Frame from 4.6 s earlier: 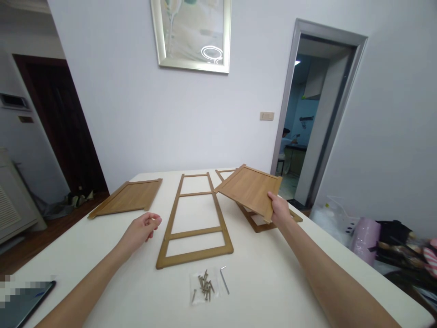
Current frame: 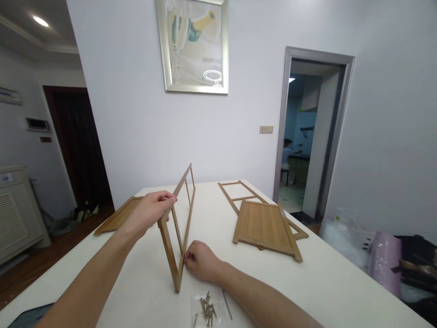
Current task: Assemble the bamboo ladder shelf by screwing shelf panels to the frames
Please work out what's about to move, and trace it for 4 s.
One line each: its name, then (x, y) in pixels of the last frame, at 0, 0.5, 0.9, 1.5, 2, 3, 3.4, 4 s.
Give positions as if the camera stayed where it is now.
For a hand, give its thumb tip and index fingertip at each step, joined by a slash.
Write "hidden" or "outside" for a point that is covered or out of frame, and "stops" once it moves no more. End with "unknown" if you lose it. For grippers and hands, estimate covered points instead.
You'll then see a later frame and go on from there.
right hand: (189, 261)/(185, 262) (188, 261)/(185, 263) (189, 260)/(186, 262) (191, 260)/(187, 258) (188, 261)/(184, 262) (239, 217)/(237, 217) (274, 221)/(282, 224) (282, 224)/(284, 229)

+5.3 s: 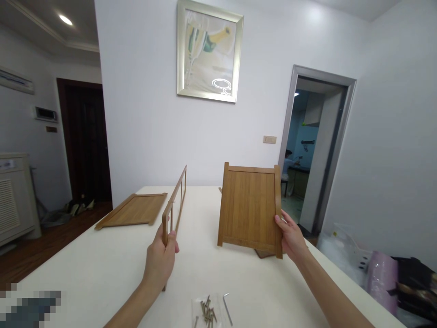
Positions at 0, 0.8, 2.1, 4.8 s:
bamboo shelf panel: (251, 209) (261, 211) (287, 217) hidden
left hand: (175, 228)/(170, 219) (176, 229)/(170, 219) (176, 228)/(171, 218) (177, 226)/(178, 227)
right hand: (274, 215)/(276, 208) (277, 223)/(272, 221) (269, 226)/(264, 223) unknown

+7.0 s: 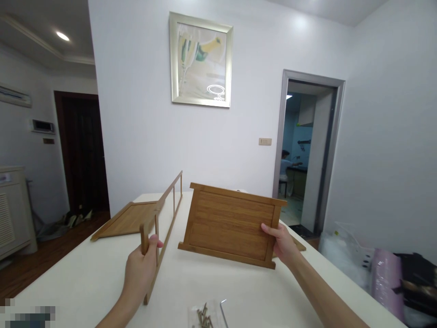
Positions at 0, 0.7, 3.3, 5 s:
bamboo shelf panel: (231, 225) (227, 240) stops
bamboo ladder side frame: (167, 222) (163, 224) hidden (147, 236)
left hand: (158, 234)/(161, 244) (156, 242)/(158, 259) unknown
right hand: (262, 224)/(260, 216) (257, 231)/(254, 225) (251, 245)/(249, 238) (252, 244)/(251, 241)

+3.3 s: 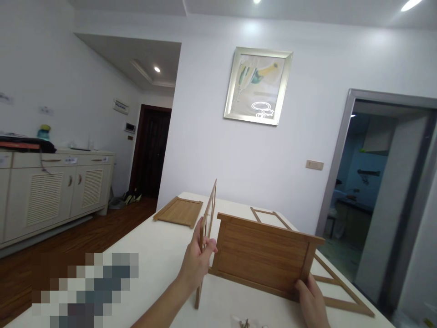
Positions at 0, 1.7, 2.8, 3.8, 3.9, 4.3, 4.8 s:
bamboo shelf panel: (264, 258) (266, 261) (268, 260) (266, 261) (265, 260) (258, 262) (253, 262)

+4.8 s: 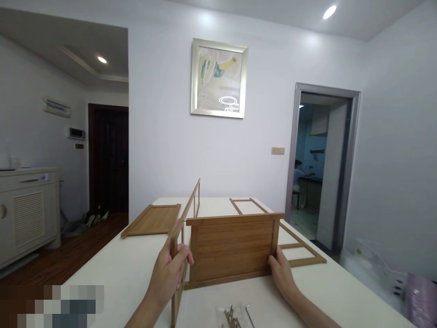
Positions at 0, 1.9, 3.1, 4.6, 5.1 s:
left hand: (190, 242)/(192, 233) (191, 242)/(191, 247) (194, 244)/(188, 237) (186, 240)/(192, 249) (174, 239)/(182, 219)

